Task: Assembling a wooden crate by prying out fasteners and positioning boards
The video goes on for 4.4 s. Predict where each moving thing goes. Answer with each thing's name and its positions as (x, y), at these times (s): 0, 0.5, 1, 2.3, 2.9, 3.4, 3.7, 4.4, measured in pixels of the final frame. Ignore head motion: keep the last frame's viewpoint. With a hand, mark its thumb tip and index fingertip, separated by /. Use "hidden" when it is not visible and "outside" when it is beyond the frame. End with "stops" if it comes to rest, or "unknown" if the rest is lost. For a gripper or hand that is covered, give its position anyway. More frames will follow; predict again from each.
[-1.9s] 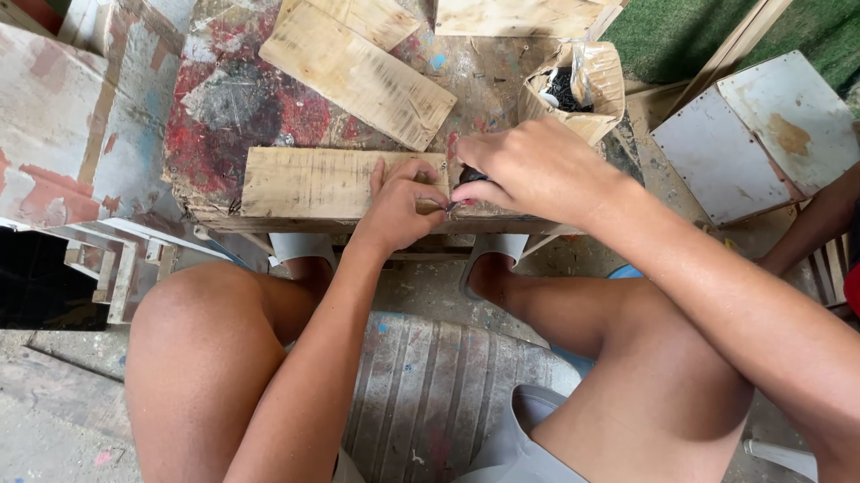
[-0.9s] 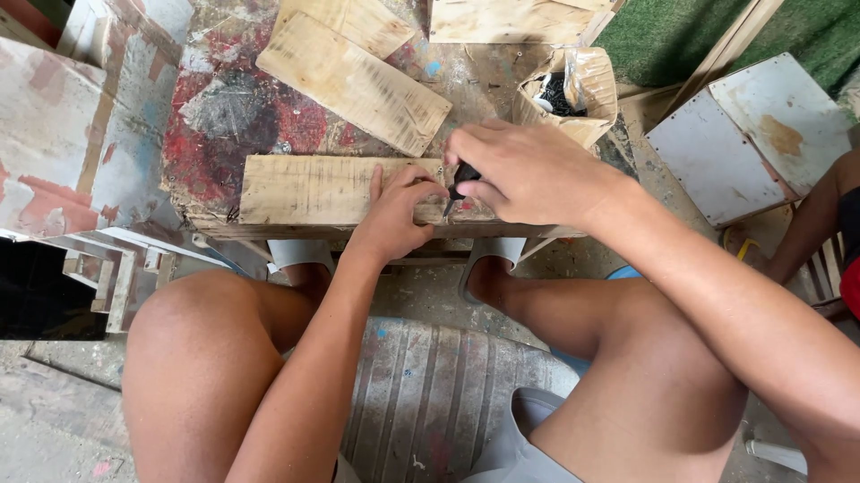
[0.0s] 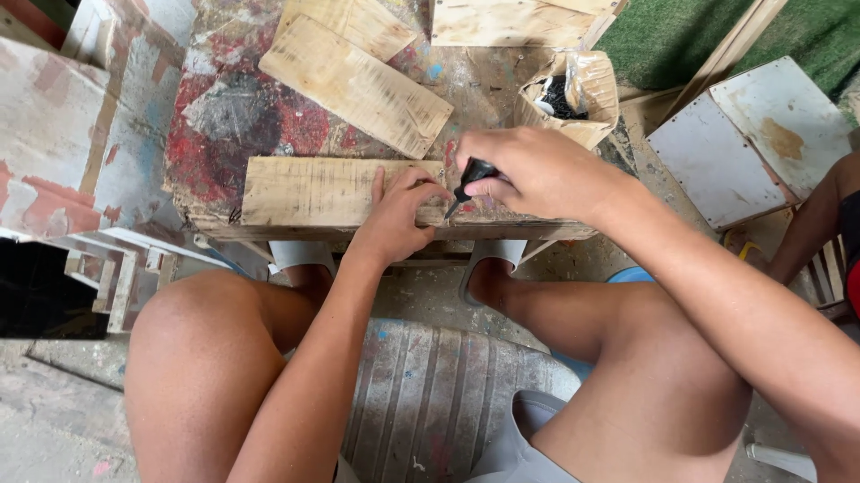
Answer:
black-handled screwdriver: (470, 178) (462, 188) (466, 195) (472, 188) (452, 203) (458, 195) (463, 192) (473, 192)
right hand: (474, 184)/(453, 146) (460, 191)/(459, 162) (476, 202)/(446, 175) (461, 200)/(479, 174) (445, 205)/(470, 194) (453, 206)/(453, 177) (455, 203)/(459, 174) (467, 181)/(490, 181)

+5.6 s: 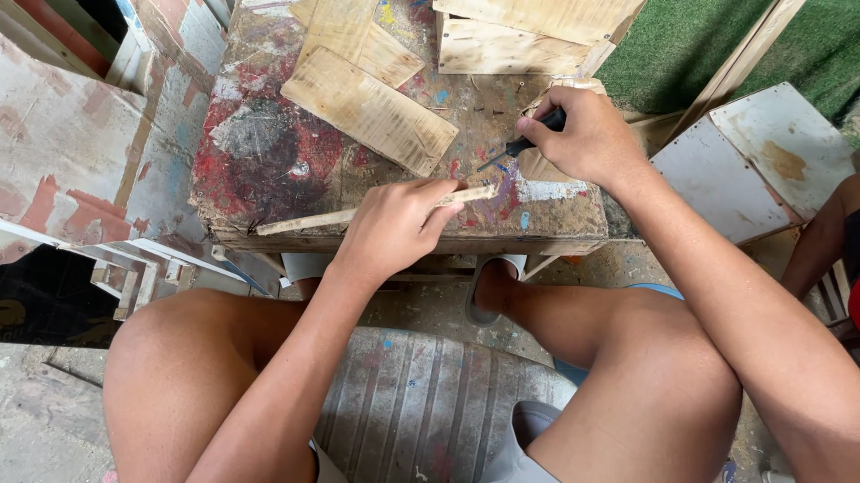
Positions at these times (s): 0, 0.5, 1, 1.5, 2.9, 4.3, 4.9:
wooden plank with screws at one end: (370, 213) (371, 205) (392, 232) (391, 231) (391, 232) (390, 230) (385, 216)
black-handled screwdriver: (521, 142) (524, 142) (514, 162) (500, 174) (499, 180) (503, 177) (526, 164)
left hand: (454, 206)/(449, 196) (449, 193)/(455, 171) (460, 254)/(480, 235) (459, 251)/(479, 233) (452, 253)/(479, 234) (450, 254)/(478, 233) (447, 232)/(486, 212)
right hand: (521, 123)/(535, 130) (522, 121)/(535, 126) (510, 159)/(515, 147) (492, 171)/(501, 164) (496, 180)/(494, 165) (496, 173)/(525, 163) (526, 150)/(524, 148)

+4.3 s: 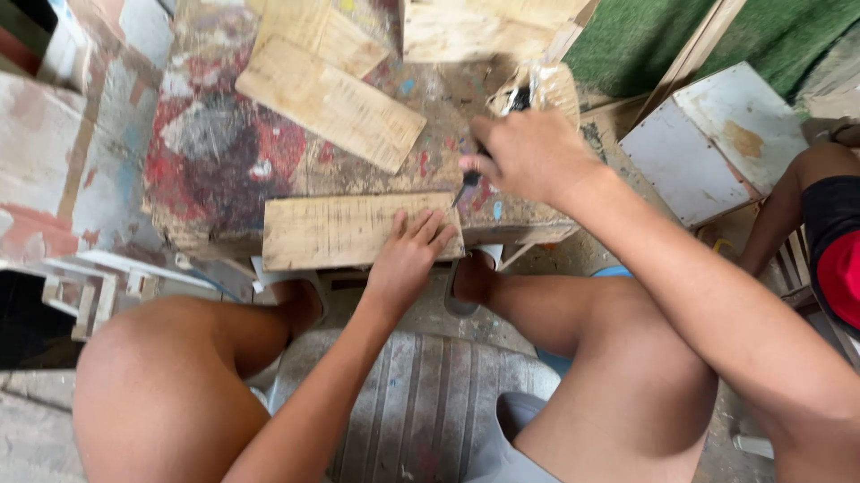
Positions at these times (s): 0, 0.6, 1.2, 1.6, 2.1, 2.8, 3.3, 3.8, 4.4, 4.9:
wooden plank with screws at one end: (361, 231) (355, 217) (405, 190) (403, 200) (328, 188) stops
black-handled screwdriver: (473, 172) (495, 159) (547, 46) (543, 52) (512, 124) (468, 174) (467, 178) (467, 182) (472, 175) (467, 172)
left hand: (425, 251)/(453, 229) (420, 230)/(459, 207) (418, 158)/(431, 134) (413, 152)/(411, 153) (386, 209)/(428, 193) (369, 238)/(415, 227) stops
right hand: (466, 168)/(494, 156) (494, 145)/(493, 142) (567, 16)/(570, 34) (561, 24)/(566, 39) (513, 102)/(518, 104) (468, 155)/(465, 160) (468, 158)/(464, 163) (474, 157)/(468, 166) (477, 146)/(485, 157) (470, 156)/(472, 153)

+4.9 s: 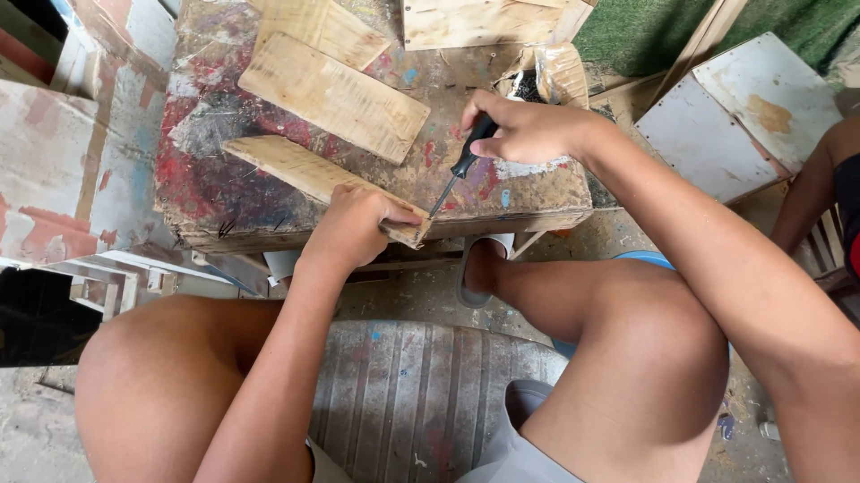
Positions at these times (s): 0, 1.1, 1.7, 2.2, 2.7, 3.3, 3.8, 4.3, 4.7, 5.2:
right hand: (471, 139)/(473, 136) (477, 158)/(473, 140) (472, 143)/(464, 130) (457, 139)/(486, 152) (471, 125)/(480, 135) (459, 136)/(472, 141) (468, 143)/(462, 141) (471, 140)/(463, 146) (467, 134)/(468, 147) (465, 153)/(462, 147)

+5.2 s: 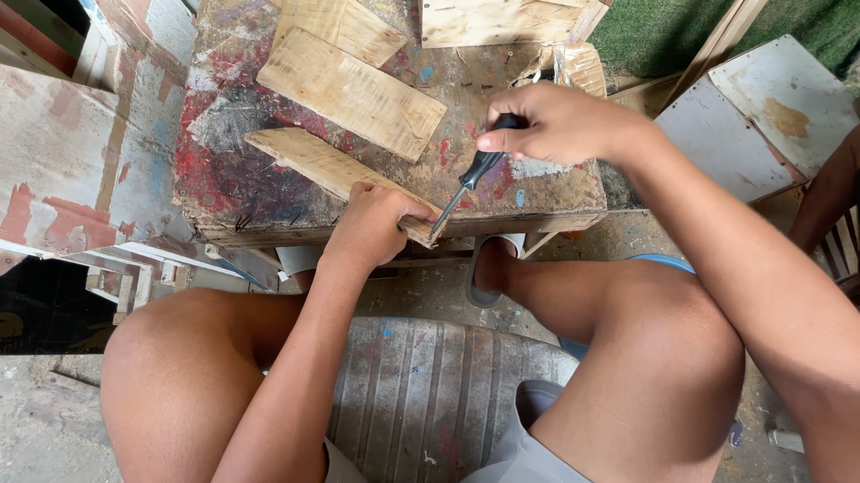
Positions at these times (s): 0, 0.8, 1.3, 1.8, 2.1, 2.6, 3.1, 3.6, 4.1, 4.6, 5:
wooden plank with screws at one end: (341, 176) (342, 181) (342, 178) (340, 178) (340, 181) (341, 180) (344, 180) (337, 154) (303, 135) (201, 102) (135, 68)
black-handled screwdriver: (481, 165) (480, 160) (483, 161) (479, 159) (477, 160) (480, 159) (483, 155) (482, 174) (420, 176) stops
plain wooden plank: (352, 94) (352, 94) (352, 94) (352, 94) (352, 94) (352, 94) (352, 94) (352, 94) (326, 73) (358, 60) (425, 26)
left hand: (384, 230)/(436, 223) (389, 230)/(439, 218) (390, 227)/(440, 217) (390, 228)/(437, 219) (389, 230)/(436, 219) (392, 230)/(436, 221) (386, 229)/(440, 216) (361, 159)/(397, 115) (293, 131)/(302, 107) (185, 104)/(179, 80) (106, 66)/(111, 104)
right hand: (488, 152)/(484, 146) (488, 156)/(475, 142) (488, 156)/(483, 150) (482, 153)/(477, 148) (477, 149)/(480, 145) (484, 158)/(474, 142) (469, 134)/(502, 140) (481, 170)/(495, 165) (387, 172)/(409, 109) (386, 112)/(420, 27) (424, 23)/outside

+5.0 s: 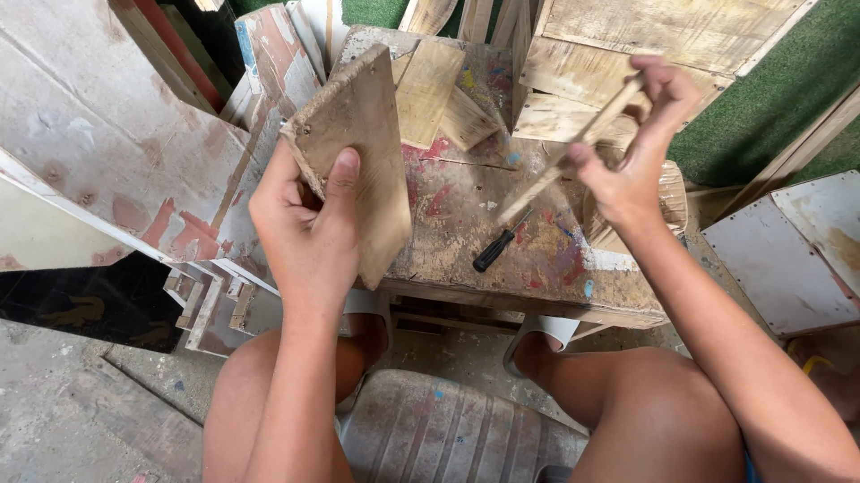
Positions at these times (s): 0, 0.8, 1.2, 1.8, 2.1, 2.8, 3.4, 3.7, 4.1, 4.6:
wooden plank with screws at one end: (363, 154) (423, 131) (451, 123) (473, 97) (500, 115) (500, 118) (506, 113) (500, 112) stops
plain wooden plank: (571, 148) (608, 200) (596, 209) (607, 221) (603, 219) (604, 220) (606, 218) (605, 219) (599, 220) (598, 221)
left hand: (345, 151)/(337, 177) (421, 153)/(415, 104) (511, 153)/(577, 122) (555, 155)/(622, 135) (564, 160)/(642, 138) (543, 174)/(635, 139) (545, 175)/(637, 146) (559, 173)/(637, 149) (551, 181)/(640, 147) (577, 179)/(643, 155)
right hand: (576, 148)/(650, 72) (601, 195)/(654, 118) (549, 252)/(642, 117) (575, 248)/(671, 119) (575, 246)/(667, 118) (576, 245)/(675, 115) (578, 243)/(669, 118) stops

